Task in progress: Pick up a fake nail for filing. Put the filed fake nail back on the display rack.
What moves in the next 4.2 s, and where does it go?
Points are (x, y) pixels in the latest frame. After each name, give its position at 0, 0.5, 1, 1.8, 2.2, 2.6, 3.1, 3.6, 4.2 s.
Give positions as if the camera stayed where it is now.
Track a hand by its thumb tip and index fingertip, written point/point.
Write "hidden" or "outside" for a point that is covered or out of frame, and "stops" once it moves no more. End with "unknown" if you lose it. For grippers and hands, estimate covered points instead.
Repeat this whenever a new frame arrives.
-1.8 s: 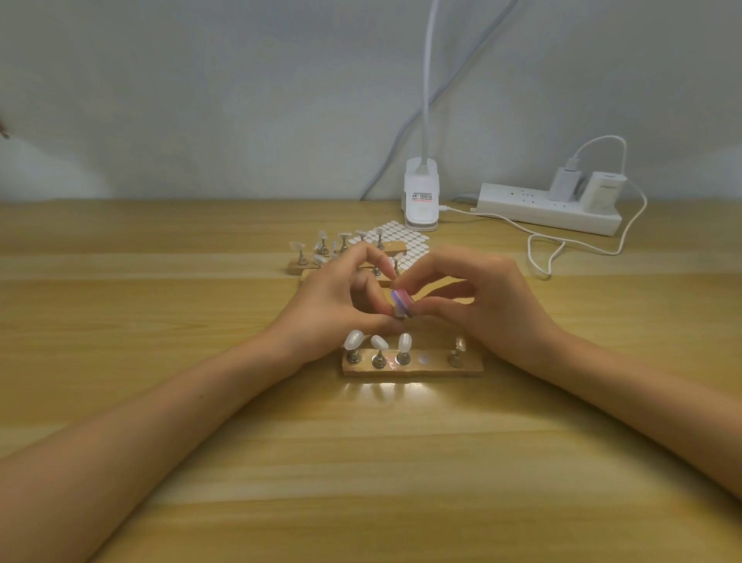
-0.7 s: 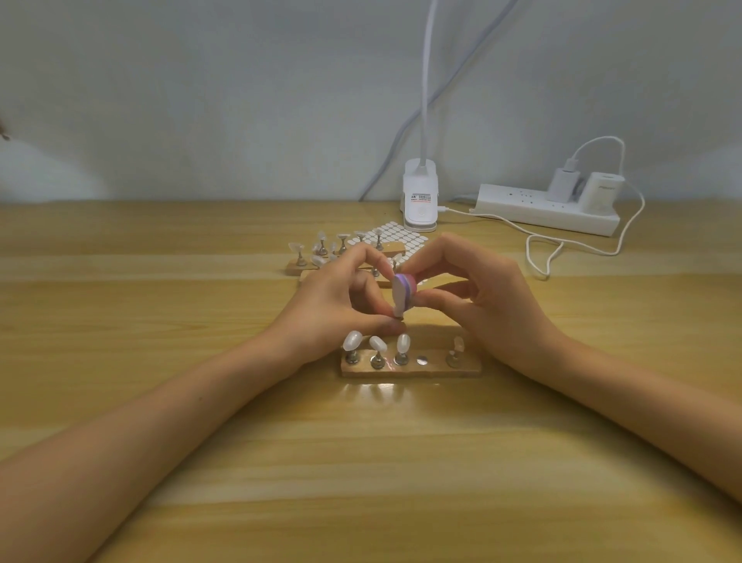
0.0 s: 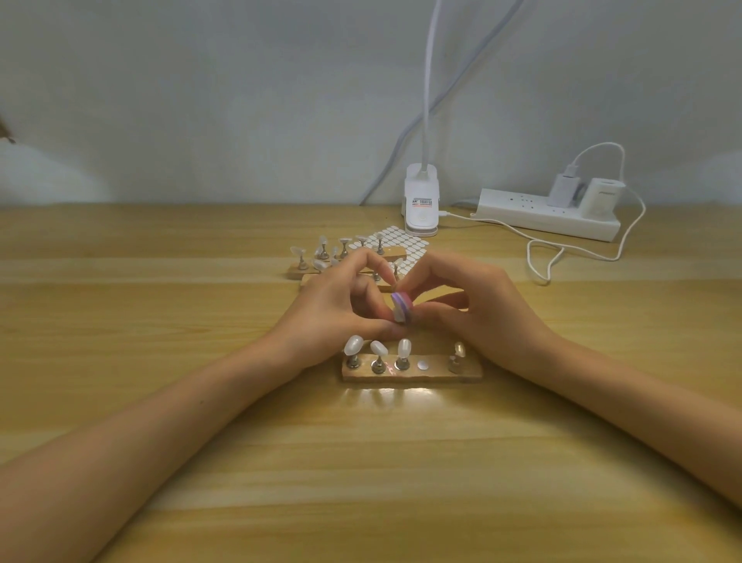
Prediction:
pink and purple nail buffer: (401, 306) (402, 304) (402, 308) (432, 282) (427, 283) (429, 280) (429, 270) (430, 264) (436, 265)
fake nail on metal stand: (399, 317) (400, 319) (399, 318) (397, 320) (397, 323) (373, 291) (428, 354) stops
left hand: (404, 335)/(394, 285) (403, 334)/(394, 286) (405, 333)/(395, 285) (396, 331)/(388, 281) (394, 341)/(401, 278) (398, 308)/(392, 246) (450, 373)/(488, 294) (474, 356)/(480, 293) (471, 345)/(513, 283)
right hand: (408, 311)/(407, 297) (406, 309)/(406, 295) (407, 315)/(408, 299) (433, 285)/(431, 268) (429, 288)/(427, 267) (433, 285)/(429, 265) (434, 280)/(428, 266) (436, 270)/(433, 261) (435, 274)/(438, 255)

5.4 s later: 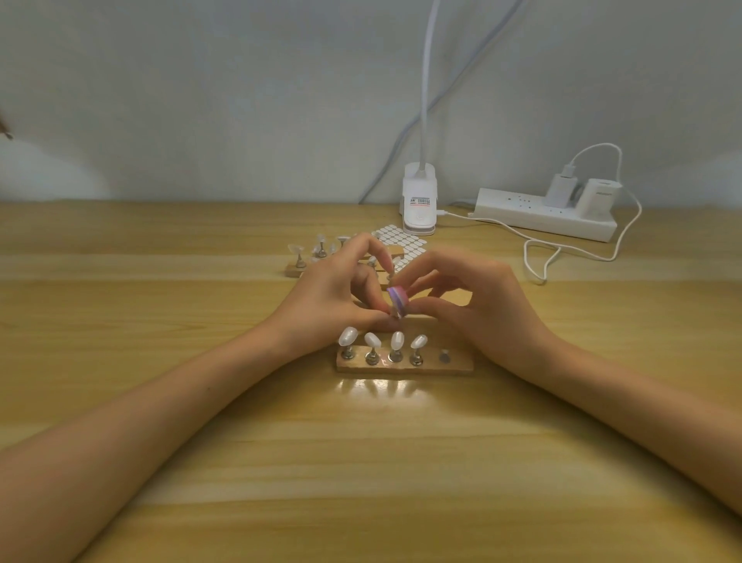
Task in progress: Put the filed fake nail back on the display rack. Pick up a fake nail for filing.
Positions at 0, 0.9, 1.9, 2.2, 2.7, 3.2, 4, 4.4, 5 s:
pink and purple nail buffer: (398, 301) (403, 299) (401, 310) (405, 303) (401, 309) (394, 318) (399, 305) (389, 328) (412, 299)
right hand: (401, 308)/(399, 292) (404, 299)/(406, 288) (402, 310)/(400, 302) (399, 311)/(402, 303) (401, 314)/(397, 308) (395, 317)/(391, 310) (401, 312)/(397, 302) (390, 325)/(387, 318) (408, 304)/(406, 297)

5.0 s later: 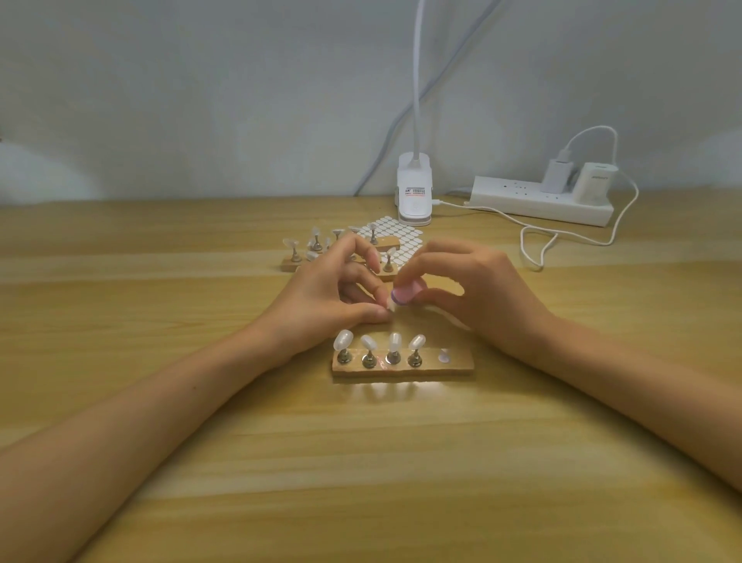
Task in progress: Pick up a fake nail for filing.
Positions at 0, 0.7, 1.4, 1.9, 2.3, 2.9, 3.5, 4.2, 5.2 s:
pink and purple nail buffer: (408, 290) (390, 292) (395, 292) (395, 299) (395, 300) (394, 300) (411, 270) (404, 287) (402, 280)
fake nail on metal stand: (391, 308) (388, 310) (389, 308) (388, 308) (389, 308) (388, 308) (379, 290) (389, 301) (390, 300)
left hand: (389, 316)/(373, 274) (388, 318)/(370, 271) (389, 318)/(371, 274) (391, 319)/(369, 277) (390, 320)/(368, 278) (392, 320)/(368, 278) (390, 303)/(363, 264) (388, 312)/(377, 250) (392, 308)/(379, 261)
right hand: (403, 295)/(401, 288) (396, 294)/(403, 280) (400, 299)/(413, 280) (399, 302)/(413, 286) (400, 303)/(412, 287) (400, 302)/(412, 285) (415, 275)/(422, 258) (400, 288)/(402, 283) (398, 285)/(403, 276)

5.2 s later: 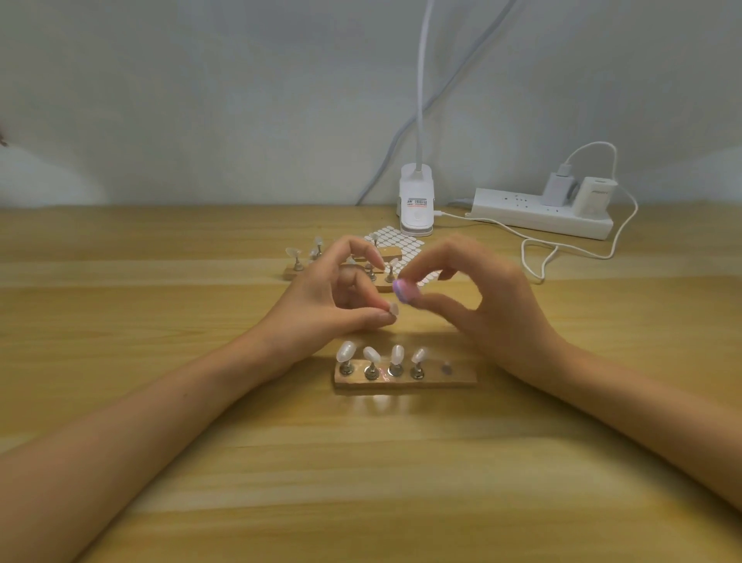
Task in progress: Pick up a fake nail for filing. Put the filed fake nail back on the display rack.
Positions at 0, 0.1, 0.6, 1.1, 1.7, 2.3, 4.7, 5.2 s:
pink and purple nail buffer: (406, 290) (399, 302) (405, 296) (398, 304) (408, 295) (416, 286) (448, 299) (448, 299)
left hand: (395, 317)/(382, 270) (394, 319)/(383, 272) (393, 320)/(379, 278) (392, 322)/(374, 282) stops

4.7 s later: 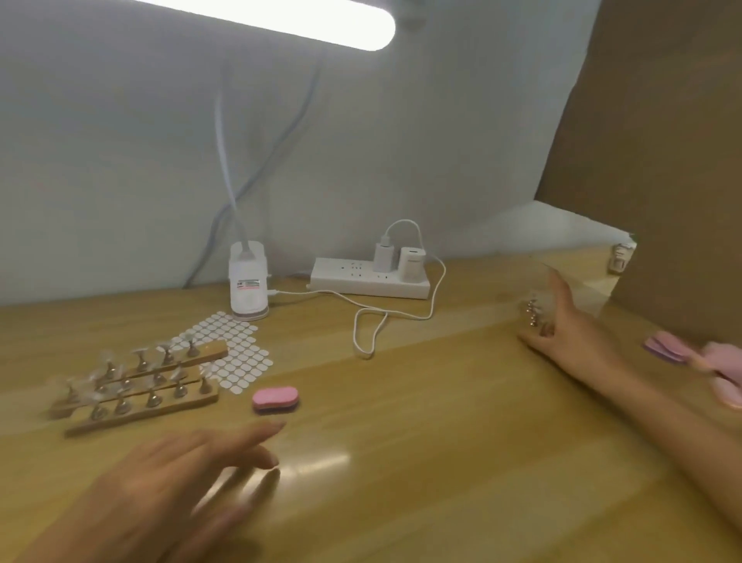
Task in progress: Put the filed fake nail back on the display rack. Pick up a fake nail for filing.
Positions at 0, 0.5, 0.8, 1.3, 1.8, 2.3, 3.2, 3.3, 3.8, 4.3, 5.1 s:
pink and purple nail buffer: (276, 399) (276, 399) (276, 399) (276, 399) (276, 399) (260, 386) (286, 380) (289, 378) (305, 375) (308, 364) (240, 418)
wooden nail display rack: (144, 410) (144, 410) (144, 410) (144, 410) (144, 410) (145, 408) (218, 516) stops
fake nail on metal stand: (96, 405) (96, 405) (96, 405) (96, 405) (96, 405) (95, 404) (158, 514) (154, 522) (209, 401) (216, 421) (223, 419)

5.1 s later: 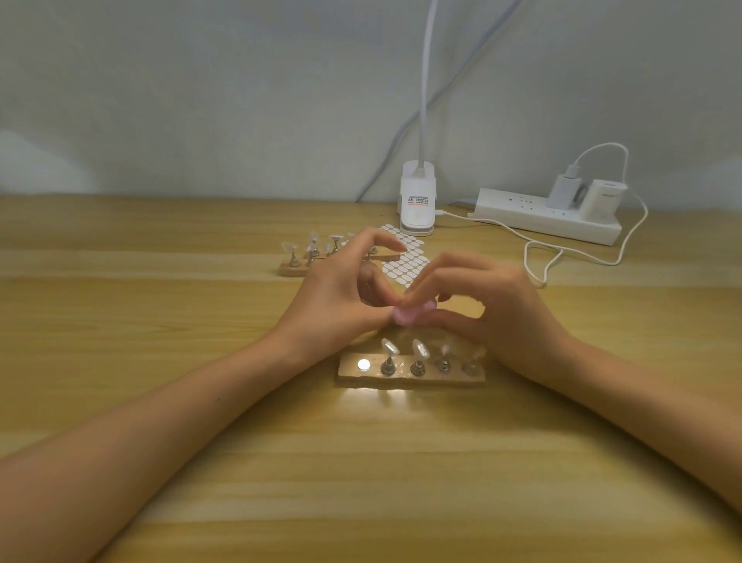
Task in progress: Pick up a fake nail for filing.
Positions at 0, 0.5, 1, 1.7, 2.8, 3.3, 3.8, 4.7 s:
pink and purple nail buffer: (413, 311) (419, 293) (426, 278) (412, 312) (425, 288) (412, 297) (413, 295) (417, 288)
left hand: (417, 312)/(405, 255) (407, 312)/(406, 255) (409, 310)/(405, 251) (413, 311)/(404, 252) (410, 310)/(400, 258) (411, 313)/(402, 254) (409, 312)/(393, 267) (408, 314)/(393, 270)
right hand: (412, 313)/(409, 305) (418, 301)/(413, 291) (425, 286)/(422, 275) (416, 311)/(408, 298) (420, 296)/(421, 290) (415, 302)/(412, 291) (414, 299)/(417, 287) (419, 290)/(419, 280)

